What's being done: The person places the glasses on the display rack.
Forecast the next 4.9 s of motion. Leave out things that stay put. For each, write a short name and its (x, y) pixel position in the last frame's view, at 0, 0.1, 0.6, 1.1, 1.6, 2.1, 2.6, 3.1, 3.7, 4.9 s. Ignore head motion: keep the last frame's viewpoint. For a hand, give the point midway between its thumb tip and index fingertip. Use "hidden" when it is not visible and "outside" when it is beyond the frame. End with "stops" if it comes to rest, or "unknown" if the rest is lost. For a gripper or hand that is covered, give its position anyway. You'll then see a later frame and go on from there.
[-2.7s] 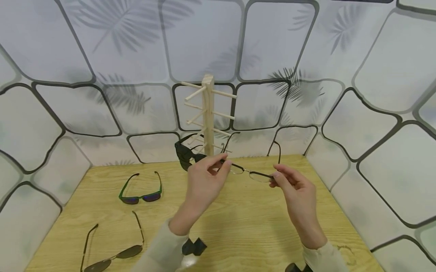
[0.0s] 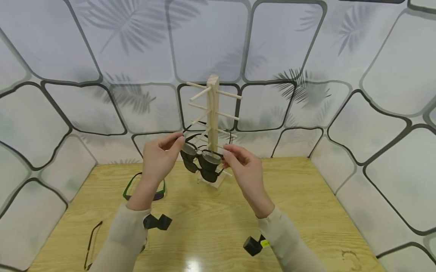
thin-framed clear eyeglasses: (201, 151) (200, 149) (197, 143) stops
left hand: (183, 136) (183, 134) (181, 128) (181, 125) (181, 125) (181, 127) (182, 128) (182, 128) (180, 127) (129, 177)
right hand: (223, 150) (222, 149) (217, 146) (215, 143) (215, 142) (215, 143) (216, 143) (216, 143) (217, 143) (182, 187)

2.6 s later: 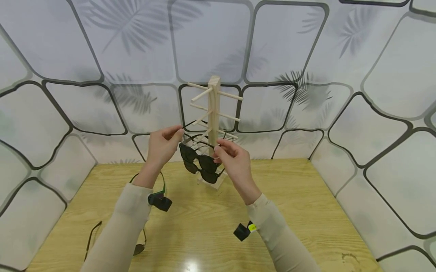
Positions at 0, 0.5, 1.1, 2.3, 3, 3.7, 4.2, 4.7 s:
green-framed sunglasses with blue lenses: (152, 195) (152, 195) (152, 195) (152, 195) (152, 195) (144, 198) stops
left hand: (182, 128) (182, 129) (181, 127) (129, 177) (120, 186) (126, 190) (130, 193) (126, 192)
right hand: (216, 144) (217, 144) (218, 144) (183, 188) (165, 192) (162, 192) (160, 192) (156, 193)

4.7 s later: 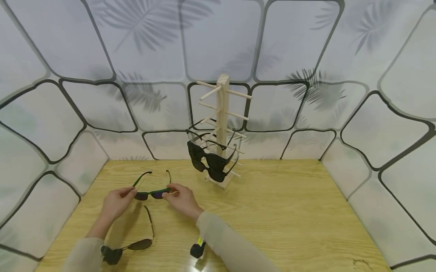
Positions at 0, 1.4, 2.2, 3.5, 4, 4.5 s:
green-framed sunglasses with blue lenses: (150, 193) (138, 179) (139, 166) (171, 143) (182, 136) (189, 131)
left hand: (136, 188) (125, 164) (123, 149) (158, 125) (169, 120) (177, 115)
right hand: (165, 190) (158, 175) (160, 165) (190, 145) (203, 138) (210, 132)

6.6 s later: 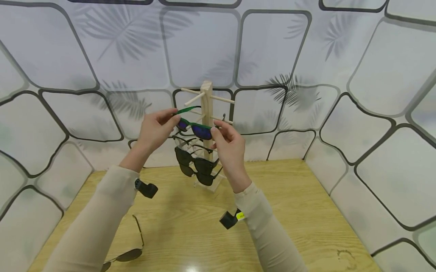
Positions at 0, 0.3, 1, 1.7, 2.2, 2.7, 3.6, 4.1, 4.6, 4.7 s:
left hand: (179, 113) (179, 114) (179, 113) (162, 131) (141, 173) (115, 205) (88, 239) (89, 245) (89, 249) (89, 249)
right hand: (213, 126) (213, 126) (214, 126) (215, 137) (183, 173) (165, 201) (150, 231) (146, 239) (142, 243) (142, 244)

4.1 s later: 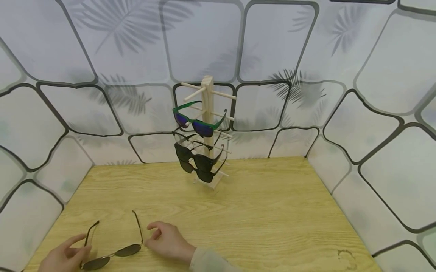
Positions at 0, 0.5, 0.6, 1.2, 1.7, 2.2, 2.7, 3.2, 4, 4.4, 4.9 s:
metal-framed aviator sunglasses: (112, 255) (112, 254) (112, 255) (112, 255) (112, 255) (112, 250) (115, 234) (114, 217) (116, 193) (120, 183) (127, 168)
left hand: (89, 240) (89, 243) (89, 244) (89, 243) (90, 243) (89, 237) (91, 218) (92, 200) (92, 176) (93, 163) (94, 143)
right hand: (145, 235) (141, 239) (141, 240) (140, 238) (140, 237) (141, 232) (142, 213) (144, 201) (151, 179) (156, 169) (167, 157)

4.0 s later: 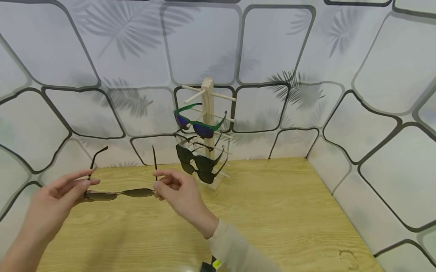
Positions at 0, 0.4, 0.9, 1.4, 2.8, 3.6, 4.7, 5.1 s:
metal-framed aviator sunglasses: (119, 193) (123, 183) (130, 168) (139, 154) (178, 111) (191, 101) (191, 98) (190, 101)
left hand: (95, 177) (96, 164) (98, 145) (108, 129) (160, 84) (173, 80) (177, 81) (179, 85)
right hand: (153, 179) (157, 170) (168, 157) (181, 145) (216, 114) (224, 106) (221, 103) (220, 105)

